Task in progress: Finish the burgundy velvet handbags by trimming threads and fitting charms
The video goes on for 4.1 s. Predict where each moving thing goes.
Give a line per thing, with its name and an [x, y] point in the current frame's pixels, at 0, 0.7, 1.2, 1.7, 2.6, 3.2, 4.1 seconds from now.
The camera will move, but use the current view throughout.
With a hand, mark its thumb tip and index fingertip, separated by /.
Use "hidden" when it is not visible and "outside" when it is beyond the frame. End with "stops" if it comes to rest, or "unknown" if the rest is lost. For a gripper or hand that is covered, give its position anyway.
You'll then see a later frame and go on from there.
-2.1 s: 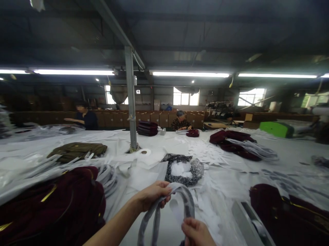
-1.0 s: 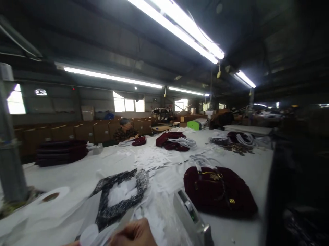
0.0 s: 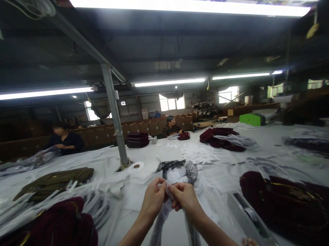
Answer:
burgundy velvet handbag with wrapped handles: [174, 231] [174, 234] [177, 232] [174, 233] [173, 219] outside outside
left hand: [169, 181]/[167, 187] [171, 185]/[172, 191] [172, 184]/[168, 185] [171, 182]/[169, 187] [161, 172]/[160, 176] [163, 191]/[162, 201] outside

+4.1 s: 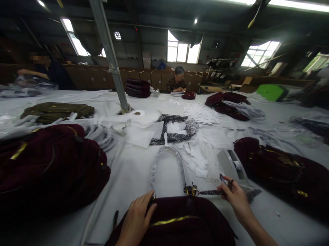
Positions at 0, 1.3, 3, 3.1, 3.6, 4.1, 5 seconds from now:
gold charm with dark patterned ribbon: [202, 192] [193, 190] [201, 189] stops
small white wrapping paper piece: hidden hidden hidden hidden hidden [201, 168] [114, 215]
left hand: [153, 206]/[154, 192] [153, 202]/[155, 191] [125, 214]/[121, 222] [118, 209]/[119, 213] [118, 214]/[117, 206] [116, 222]/[117, 217] [109, 230]/[116, 221]
right hand: [220, 180]/[222, 175] [200, 190]/[191, 189] [190, 222]/[187, 204] [192, 214]/[190, 199] [202, 167]/[200, 164] [201, 168]/[201, 173] [113, 211]/[120, 213]

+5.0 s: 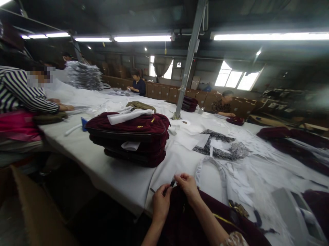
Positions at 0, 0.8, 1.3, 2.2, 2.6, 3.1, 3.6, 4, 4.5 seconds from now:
small white wrapping paper piece: [175, 178] [168, 183] [167, 183] [169, 184] [169, 183] [174, 182] [174, 183] stops
left hand: [171, 186]/[172, 185] [166, 185]/[166, 185] [167, 187]/[165, 183] [169, 188]/[168, 187] [169, 185]/[167, 189] [172, 186]/[172, 183] [172, 186]/[172, 187] [172, 186]/[173, 187] [171, 190]/[174, 191]
right hand: [176, 175]/[178, 181] [172, 183]/[168, 181] [169, 184]/[169, 185] [172, 186]/[168, 188] [172, 186]/[169, 185] [175, 185]/[173, 188] stops

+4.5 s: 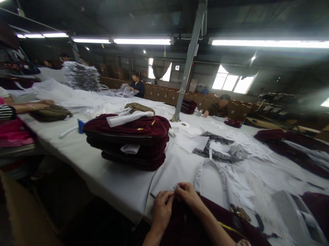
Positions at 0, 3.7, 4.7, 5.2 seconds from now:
left hand: [172, 195]/[175, 195] [175, 196]/[171, 194] [171, 196]/[172, 196] [170, 195]/[169, 191]
right hand: [177, 190]/[175, 193] [241, 222]/[237, 223] [176, 194]/[175, 195] [177, 195]/[176, 201]

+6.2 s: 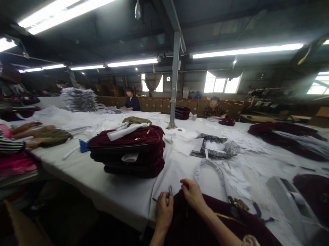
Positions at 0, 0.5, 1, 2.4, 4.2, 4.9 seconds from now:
burgundy velvet handbag with wrapped handles: [216, 221] [216, 221] [216, 221] [223, 236] [220, 227] [220, 227]
small white wrapping paper piece: hidden hidden hidden hidden [245, 185] [200, 194]
left hand: [170, 195]/[171, 196] [170, 198]/[172, 198] [170, 195]/[171, 196] [168, 195]/[169, 190] unknown
right hand: [183, 186]/[178, 182] [174, 194]/[172, 195] [175, 192]/[175, 193] [184, 202]/[190, 208] [247, 185]/[245, 185] [200, 191]/[203, 198]

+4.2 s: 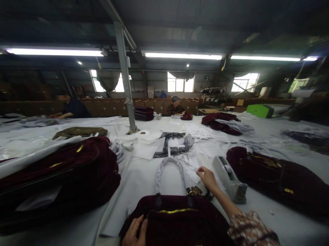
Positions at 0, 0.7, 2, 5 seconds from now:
small white wrapping paper piece: [198, 172] [155, 205] [142, 215] [149, 214]
right hand: [199, 172]/[199, 172] [154, 201]/[159, 207] [145, 220]/[139, 210] [148, 220]/[148, 221]

